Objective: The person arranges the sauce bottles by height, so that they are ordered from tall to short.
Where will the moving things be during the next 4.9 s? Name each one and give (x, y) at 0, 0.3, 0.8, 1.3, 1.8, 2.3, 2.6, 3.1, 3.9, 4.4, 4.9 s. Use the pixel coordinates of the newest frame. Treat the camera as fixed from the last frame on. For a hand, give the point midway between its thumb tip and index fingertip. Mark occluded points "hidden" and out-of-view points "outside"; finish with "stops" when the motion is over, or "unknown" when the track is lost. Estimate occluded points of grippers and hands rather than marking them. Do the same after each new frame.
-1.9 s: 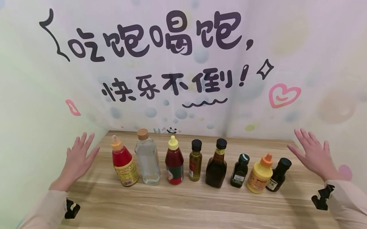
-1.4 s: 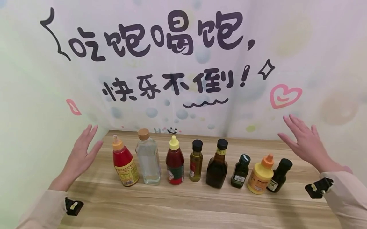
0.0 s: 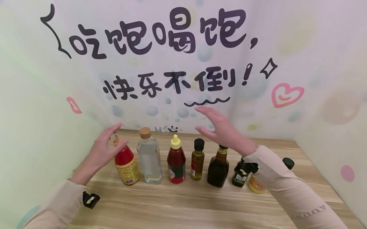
clear glass bottle with wooden cap: (150, 158) (150, 158) (150, 158) (150, 158) (150, 157) (150, 158) (150, 158) (149, 157) (147, 144) (144, 136) (142, 134)
left hand: (124, 132) (123, 133) (122, 138) (125, 142) (125, 144) stops
right hand: (195, 118) (173, 124) (151, 124) (142, 130) (141, 134) (141, 134) (141, 134) (140, 134) (138, 119) (135, 109) (135, 109)

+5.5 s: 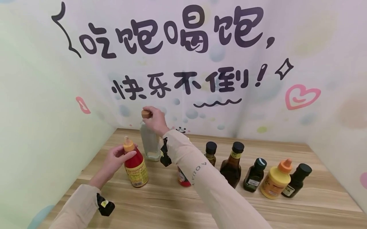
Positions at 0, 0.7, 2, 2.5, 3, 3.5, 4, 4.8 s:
tall dark brown glass bottle with black cap: (232, 168) (232, 168) (232, 168) (232, 168) (232, 168) (232, 168) (232, 168) (239, 171)
right hand: (143, 114) (142, 114) (143, 104) (166, 106) (192, 121) (219, 132) (229, 145) (230, 149)

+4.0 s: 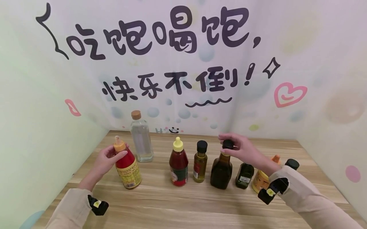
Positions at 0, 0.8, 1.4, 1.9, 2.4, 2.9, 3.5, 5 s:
red sauce bottle with orange cap and yellow label: (127, 166) (128, 166) (131, 162) (143, 154) (153, 148) (163, 146) (164, 143) (164, 141)
left hand: (126, 148) (123, 150) (127, 144) (144, 136) (155, 132) (164, 130) (165, 128) (164, 126)

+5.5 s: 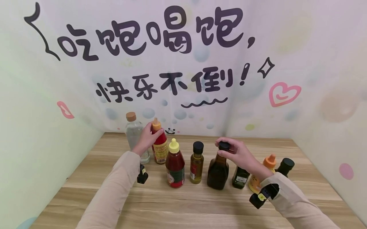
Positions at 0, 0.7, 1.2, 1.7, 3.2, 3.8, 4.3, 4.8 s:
dark red sauce bottle with yellow cap: (175, 166) (175, 166) (175, 166) (175, 166) (176, 167) (175, 167) (176, 156) (178, 147)
left hand: (159, 125) (154, 124) (157, 128) (172, 139) (179, 149) (178, 149) (180, 136) (180, 130)

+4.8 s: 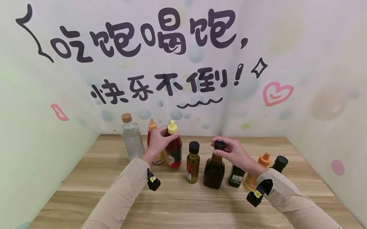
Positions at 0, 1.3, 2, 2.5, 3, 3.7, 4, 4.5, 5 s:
dark red sauce bottle with yellow cap: (173, 148) (174, 144) (174, 144) (175, 145) (173, 140) stops
left hand: (176, 131) (177, 128) (176, 128) (175, 128) (170, 124) (193, 139) (200, 144) (199, 146) (198, 147)

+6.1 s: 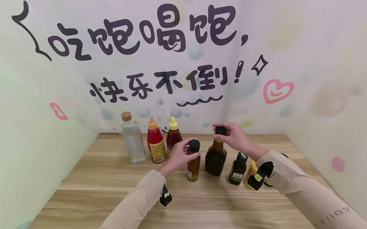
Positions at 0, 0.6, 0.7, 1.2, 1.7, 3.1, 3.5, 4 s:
tall dark brown glass bottle with black cap: (216, 155) (207, 140) (205, 139) (197, 137) (194, 136) (190, 136) stops
right hand: (212, 131) (203, 116) (201, 115) (192, 118) (188, 122) (185, 124) (185, 123) (192, 117)

